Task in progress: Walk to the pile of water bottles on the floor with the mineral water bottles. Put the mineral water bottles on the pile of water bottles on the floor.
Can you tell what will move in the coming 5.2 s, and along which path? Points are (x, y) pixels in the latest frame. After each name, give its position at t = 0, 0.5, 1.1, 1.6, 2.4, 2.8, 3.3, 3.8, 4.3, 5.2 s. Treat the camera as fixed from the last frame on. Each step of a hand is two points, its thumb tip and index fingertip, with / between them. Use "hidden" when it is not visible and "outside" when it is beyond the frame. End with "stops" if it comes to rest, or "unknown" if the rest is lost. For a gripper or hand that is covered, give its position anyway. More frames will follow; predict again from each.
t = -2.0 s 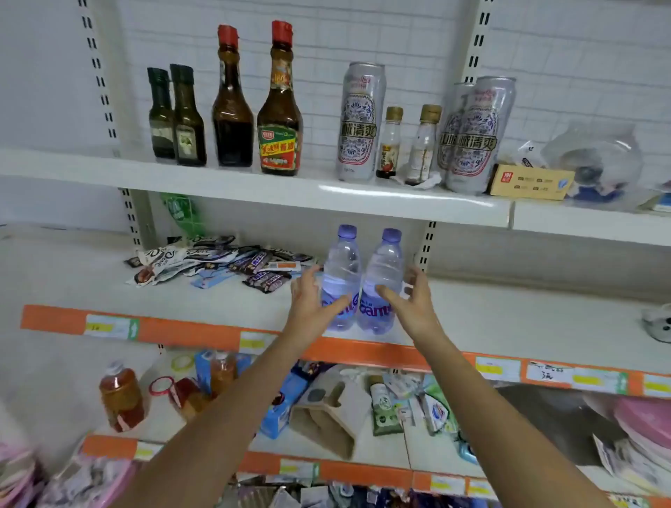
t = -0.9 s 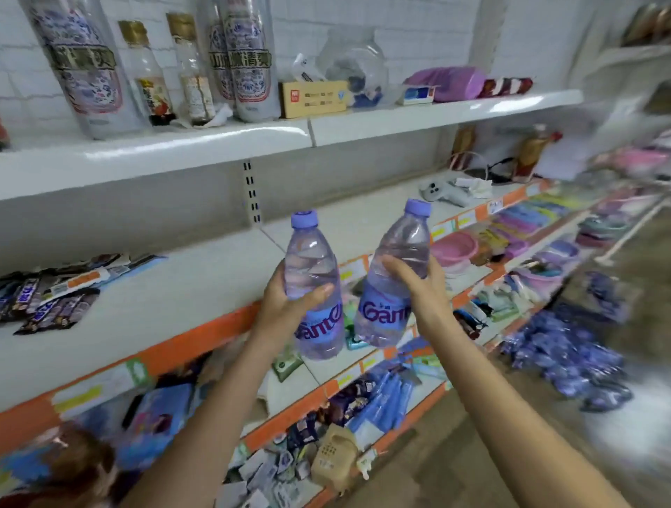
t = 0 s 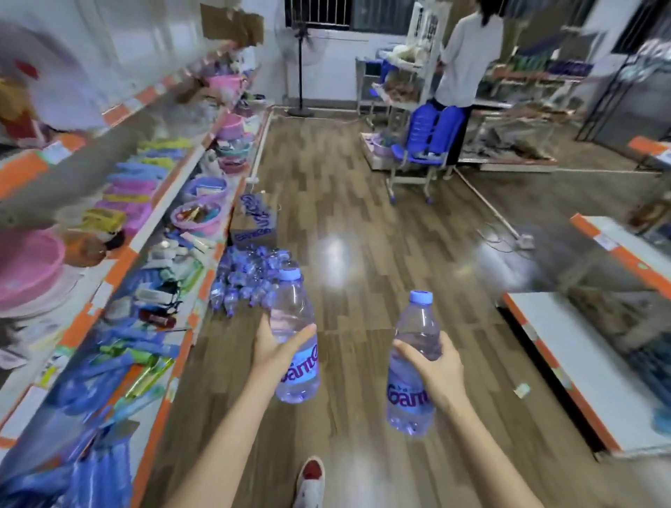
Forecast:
clear water bottle with blue cap: (294, 335) (346, 217) (358, 178) (346, 149) (348, 133) (337, 143) (311, 143) (305, 166) (306, 212) (290, 285)
clear water bottle with blue cap: (413, 364) (416, 241) (406, 183) (386, 152) (372, 134) (351, 138) (328, 134) (302, 152) (293, 201) (280, 270)
left hand: (316, 329)/(293, 316) (363, 210)/(346, 210) (370, 173)/(352, 175) (353, 147)/(341, 146) (352, 131)/(341, 135) (339, 139)/(329, 146) (311, 139)/(301, 145) (299, 157)/(297, 174) (299, 204)/(303, 221) (284, 278)/(282, 285)
right hand: (393, 346)/(409, 337) (403, 227)/(417, 229) (395, 177)/(404, 174) (377, 148)/(385, 145) (365, 130)/(368, 131) (346, 134)/(344, 140) (325, 133)/(320, 136) (302, 151)/(292, 158) (298, 202)/(288, 206) (282, 275)/(270, 277)

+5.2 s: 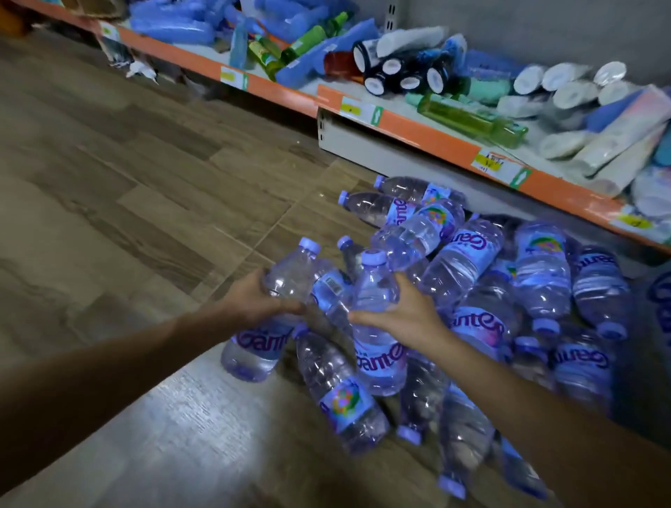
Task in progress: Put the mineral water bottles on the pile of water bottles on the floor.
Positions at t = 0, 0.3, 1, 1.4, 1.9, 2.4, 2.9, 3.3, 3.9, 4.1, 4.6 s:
clear water bottle with blue cap: (273, 312) (277, 290) (181, 398) (265, 355) (273, 356) (277, 362) (293, 311) (284, 308) (275, 310) stops
clear water bottle with blue cap: (377, 325) (386, 317) (343, 376) (346, 348) (368, 342) (370, 343) (364, 355) (357, 397) (362, 407) stops
left hand: (316, 307)/(295, 292) (307, 296)/(295, 267) (227, 374)/(207, 382) (294, 348)/(290, 341) (304, 338)/(288, 343) (303, 342)/(286, 351) (303, 318)/(293, 310) (345, 355)/(304, 319) (370, 399)/(376, 354) (359, 407)/(361, 355) (436, 280)/(442, 259)
right hand: (348, 317)/(369, 283) (357, 318)/(378, 272) (303, 364)/(328, 318) (314, 332)/(348, 300) (338, 326)/(372, 298) (345, 328)/(374, 300) (330, 340)/(359, 304) (339, 374)/(352, 326) (361, 376)/(366, 338) (360, 376)/(363, 338) (429, 280)/(420, 259)

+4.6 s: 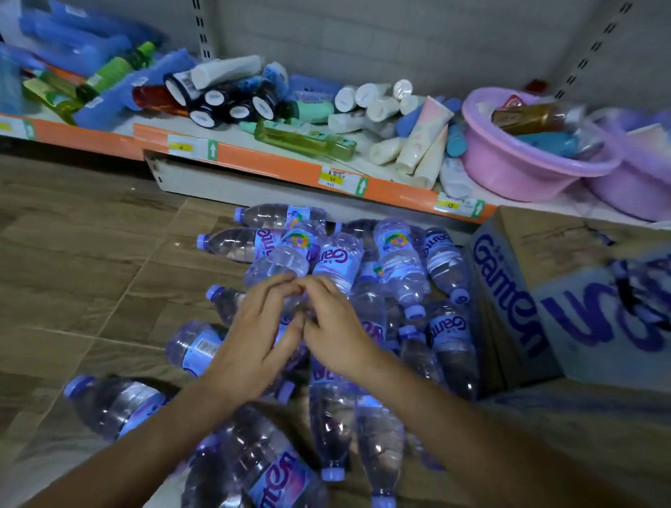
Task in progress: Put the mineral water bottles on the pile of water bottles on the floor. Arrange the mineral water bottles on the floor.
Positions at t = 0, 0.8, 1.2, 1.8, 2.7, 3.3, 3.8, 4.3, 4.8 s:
clear water bottle with blue cap: (446, 264) (450, 251) (451, 253) (453, 255) (457, 243) (454, 251) (454, 243) (458, 229) (458, 229)
clear water bottle with blue cap: (401, 265) (401, 265) (401, 265) (402, 256) (396, 238) (389, 234) (382, 225) (351, 212) (349, 214)
left hand: (302, 316)/(305, 289) (403, 330)/(377, 308) (397, 318)/(387, 287) (422, 324)/(435, 286) (420, 257)/(421, 230) (399, 234)/(383, 209) (385, 206)/(371, 194) (351, 193)/(338, 191) (352, 202)/(344, 191)
right hand: (299, 314)/(287, 293) (438, 274)/(443, 256) (435, 268)/(441, 255) (445, 290)/(442, 257) (477, 228)/(467, 223) (459, 219)/(472, 210) (467, 224)/(468, 211) (407, 272)/(408, 249) (397, 263)/(400, 244)

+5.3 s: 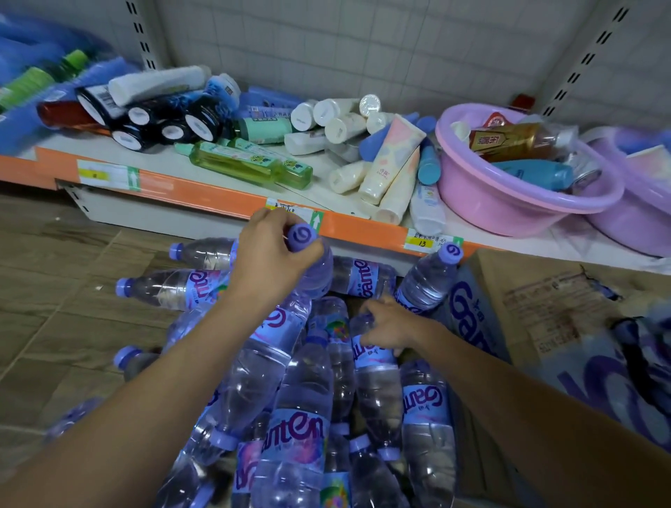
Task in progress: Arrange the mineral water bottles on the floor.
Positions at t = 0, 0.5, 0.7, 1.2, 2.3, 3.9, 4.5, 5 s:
clear water bottle with blue cap: (310, 262) (291, 258) (288, 255) (271, 231) (344, 266) stops
clear water bottle with blue cap: (359, 278) (335, 269) (354, 270) (358, 280) (387, 273) (395, 268) stops
clear water bottle with blue cap: (375, 372) (374, 369) (374, 369) (374, 369) (374, 369) (384, 368) (403, 339) (399, 338)
clear water bottle with blue cap: (427, 432) (427, 432) (427, 432) (427, 432) (427, 432) (436, 403) (439, 332) (433, 328)
left hand: (316, 239)/(304, 227) (276, 241)/(267, 239) (274, 239)/(266, 240) (268, 195)/(256, 202) (353, 236)/(358, 213) (376, 411)/(408, 396) (418, 298)/(391, 288) (401, 295)/(400, 273)
right hand: (361, 339)/(360, 311) (344, 272)/(334, 254) (314, 275)/(305, 248) (305, 284)/(306, 257) (396, 248)/(388, 233) (454, 479)/(457, 481) (454, 304)/(446, 314) (439, 300)/(442, 282)

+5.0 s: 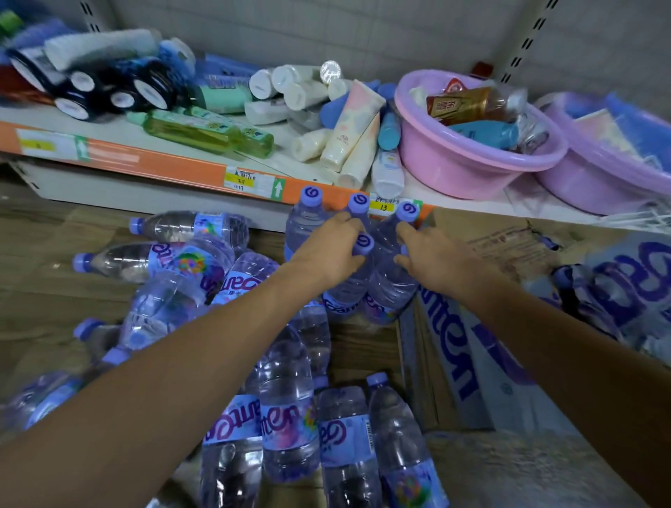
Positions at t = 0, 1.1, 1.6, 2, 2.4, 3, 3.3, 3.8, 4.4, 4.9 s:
clear water bottle with blue cap: (347, 281) (350, 264) stops
clear water bottle with blue cap: (348, 448) (348, 448) (353, 435) (365, 404) (374, 361) (363, 363) (357, 350) (356, 378) (351, 354) (337, 344)
clear water bottle with blue cap: (403, 448) hidden hidden (407, 418) (408, 356) (410, 345) (398, 355) (399, 366) (398, 345) (395, 340)

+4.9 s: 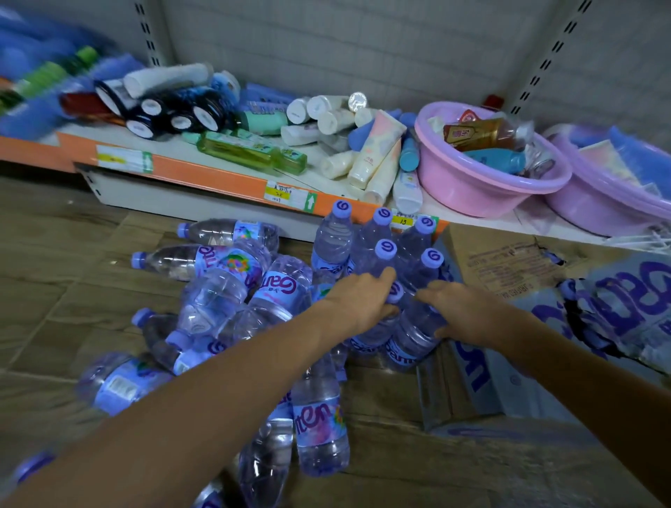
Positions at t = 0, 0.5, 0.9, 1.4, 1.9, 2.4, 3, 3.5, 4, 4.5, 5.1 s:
clear water bottle with blue cap: (375, 323) (362, 315) stops
clear water bottle with blue cap: (273, 299) (273, 299) (273, 299) (272, 304) (269, 306) (280, 300) (298, 293) (313, 323) (313, 325) (316, 324) (326, 318)
clear water bottle with blue cap: (348, 351) (348, 351) (348, 351) (322, 311) (324, 317) (329, 330) (353, 268) (333, 248) (322, 267) (325, 266) (335, 252)
left hand: (397, 306)/(386, 280) (214, 312)/(191, 275) (202, 345)/(193, 345) (280, 357)/(256, 303) (259, 369)/(246, 292) (270, 336)/(260, 287) (301, 284)/(296, 268) (313, 312)/(314, 290) (308, 327)/(318, 298) (311, 318)/(321, 286) (325, 297)/(347, 280)
right hand: (434, 332)/(413, 297) (284, 316)/(271, 295) (257, 393)/(232, 366) (330, 349)/(336, 344) (312, 345)/(329, 353) (328, 348)/(335, 368) (351, 195)/(382, 215) (341, 220)/(353, 211) (333, 250)/(319, 244) (327, 247)/(326, 233) (333, 247)/(324, 238)

